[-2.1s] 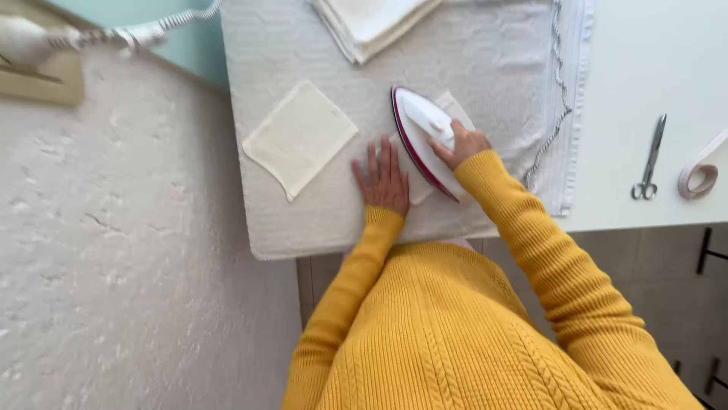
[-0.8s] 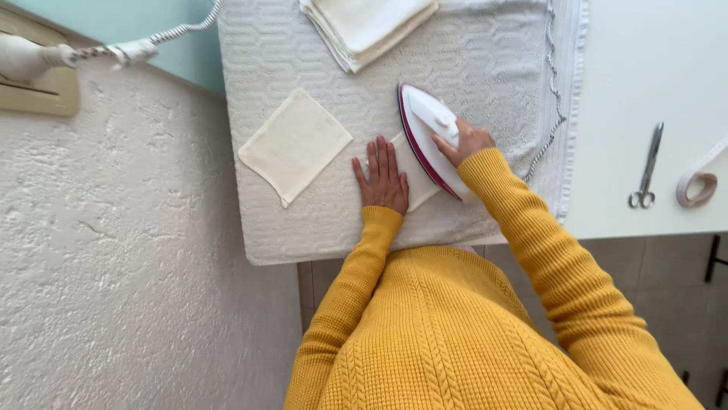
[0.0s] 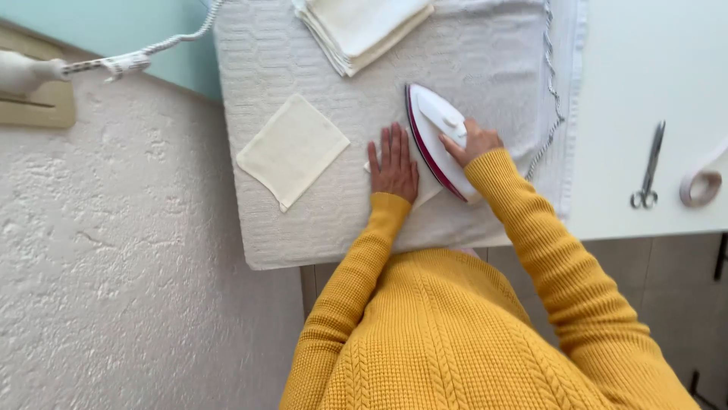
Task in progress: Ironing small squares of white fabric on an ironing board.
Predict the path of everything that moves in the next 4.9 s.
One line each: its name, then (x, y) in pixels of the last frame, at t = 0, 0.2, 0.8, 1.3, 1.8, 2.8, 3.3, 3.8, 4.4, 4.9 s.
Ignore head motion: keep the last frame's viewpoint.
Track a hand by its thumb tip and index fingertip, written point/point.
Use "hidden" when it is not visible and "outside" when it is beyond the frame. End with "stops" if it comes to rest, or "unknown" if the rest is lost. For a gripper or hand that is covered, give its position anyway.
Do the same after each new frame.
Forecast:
white and magenta iron: (440, 139) (442, 139) (446, 130) (453, 133) (482, 136) (511, 124) stops
white fabric square: (419, 165) (418, 163) (420, 162) (421, 161) (423, 158) (390, 172) (403, 185) (295, 154) (284, 154) (285, 146)
left hand: (414, 161)/(402, 130) (414, 162)/(400, 129) (414, 161)/(400, 129) (414, 161)/(401, 129) (394, 155)/(374, 129) (391, 229)/(384, 210) (363, 192)/(354, 185) (248, 170)/(233, 164) (249, 166)/(227, 164) (243, 159)/(217, 154)
right hand: (441, 139)/(465, 125) (444, 138)/(467, 125) (446, 128)/(470, 124) (454, 131)/(478, 120) (483, 132)/(507, 126) (441, 184)/(435, 174) (415, 146)/(418, 134) (295, 106)/(299, 93) (281, 122)/(283, 112) (296, 64)/(269, 42)

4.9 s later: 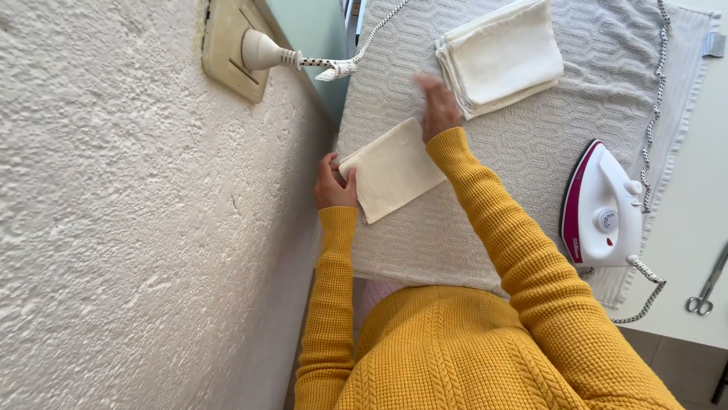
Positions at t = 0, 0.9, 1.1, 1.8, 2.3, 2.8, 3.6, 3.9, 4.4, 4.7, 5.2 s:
white fabric square: (392, 170) (394, 146) stops
white fabric square: (503, 55) (503, 55) (514, 60) (500, 197) (494, 221) (484, 225) (494, 231) (499, 228) stops
left hand: (356, 169)/(336, 158) (415, 148)/(407, 113) (425, 152)/(417, 119) (461, 197)/(459, 186) (467, 215)/(462, 198) (455, 232)/(446, 225) (483, 200)/(478, 195) (491, 199)/(486, 190) (486, 194)/(485, 187) (495, 203)/(503, 193) (503, 197)/(502, 189)
right hand: (432, 104)/(419, 80) (467, 101)/(476, 88) (486, 98)/(489, 95) (501, 247)/(506, 243) (531, 213)/(544, 205) (508, 219)/(518, 202) (498, 207)/(500, 188) (513, 195)/(518, 192) (512, 192)/(518, 189) (515, 195)/(525, 189) (511, 245)/(526, 239)

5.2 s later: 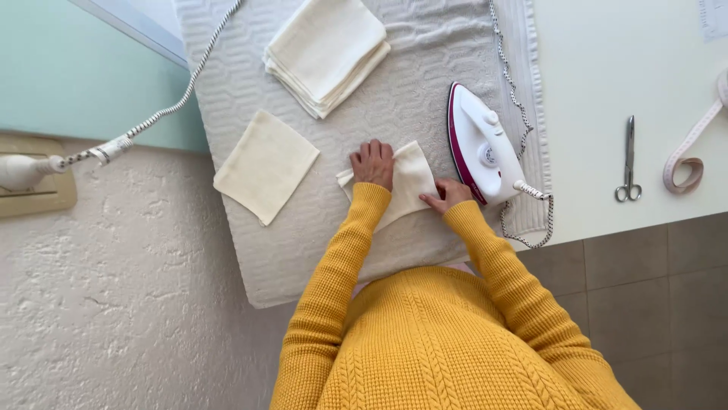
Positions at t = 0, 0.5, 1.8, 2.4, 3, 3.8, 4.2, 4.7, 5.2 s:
white and magenta iron: (485, 143) (485, 143) (485, 143) (485, 143) (479, 139) (422, 178) (401, 174) (385, 185) (380, 183)
white fabric square: (403, 184) (387, 186) (398, 184) (388, 181) (388, 182) (387, 181) (384, 182) (394, 175) (394, 175)
left hand: (391, 158)/(385, 151) (374, 158)/(371, 158) (367, 179)/(366, 178) (358, 183)/(345, 173) (357, 196)/(363, 176) (364, 199)/(353, 173) (363, 203)/(351, 176) (358, 206)/(349, 177) (349, 205)/(344, 180)
right hand: (420, 198)/(433, 185) (412, 196)/(409, 190) (417, 179)/(422, 164) (361, 212)/(362, 177) (481, 137)/(507, 113) (421, 175)/(441, 170) (398, 170)/(418, 171) (384, 184)/(404, 179) (379, 181)/(400, 175)

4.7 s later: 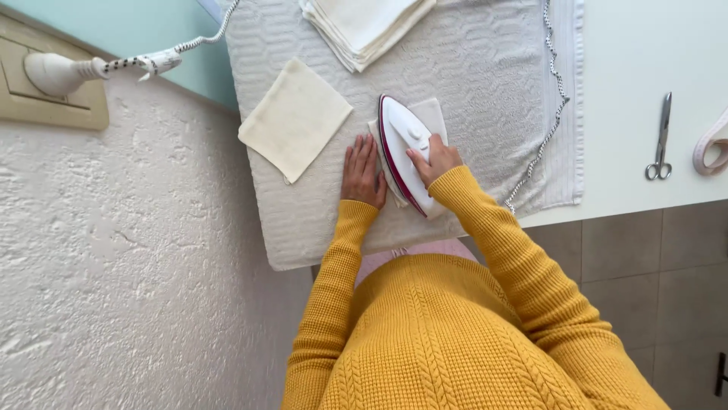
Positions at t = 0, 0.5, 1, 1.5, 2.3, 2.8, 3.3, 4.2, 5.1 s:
white and magenta iron: (408, 153) (403, 150) (398, 145) (397, 145) (402, 142) (401, 136) (400, 135) (404, 137) (430, 136)
left hand: (379, 172)/(372, 141) (368, 171)/(366, 144) (370, 170)/(365, 144) (368, 170)/(365, 144) (360, 151)/(365, 125) (358, 146)/(364, 121) (358, 148)/(364, 122) (360, 140)/(363, 138) (393, 146)/(382, 115)
right hand: (408, 151)/(429, 147) (403, 146)/(425, 142) (397, 140)/(418, 138) (395, 140)/(417, 137) (397, 145)/(418, 134) (395, 139)/(416, 132) (396, 137)/(414, 132) (400, 139)/(421, 137) (424, 134)/(448, 131)

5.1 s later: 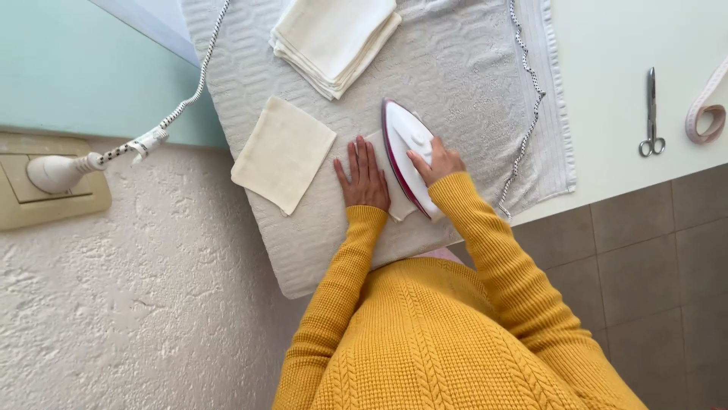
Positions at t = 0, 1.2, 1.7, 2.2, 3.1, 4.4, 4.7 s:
white and magenta iron: (413, 156) (508, 132) (508, 132) (508, 132) (426, 151) (446, 148) (445, 149)
left hand: (380, 168)/(365, 141) (402, 131)/(396, 120) (358, 174)/(350, 185) (355, 161)/(350, 161) (402, 174)/(387, 148) stops
right hand: (408, 152)/(433, 145) (419, 177)/(429, 159) (458, 167)/(454, 160) (420, 121)/(419, 117) (425, 154)/(446, 148) (446, 149)/(466, 143) (446, 148)/(466, 144)

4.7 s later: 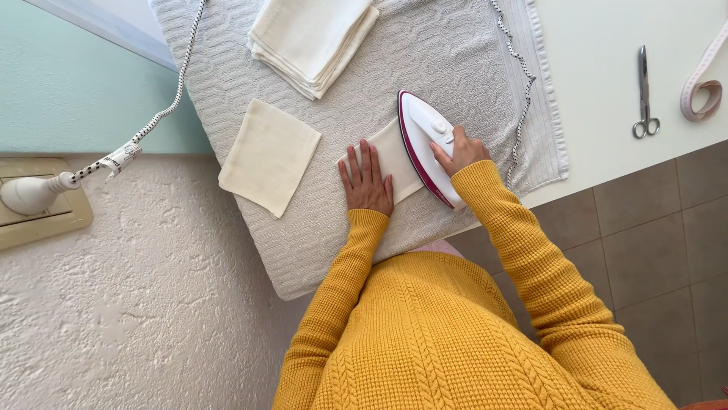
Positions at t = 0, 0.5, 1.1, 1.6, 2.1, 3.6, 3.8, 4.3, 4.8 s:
white and magenta iron: (431, 147) (431, 146) (432, 147) (432, 147) (432, 147) (441, 146) stops
right hand: (433, 146)/(454, 140) (433, 146)/(454, 139) (433, 146)/(455, 140) (434, 146)/(455, 141) (434, 146)/(455, 141) (443, 145)/(464, 141) stops

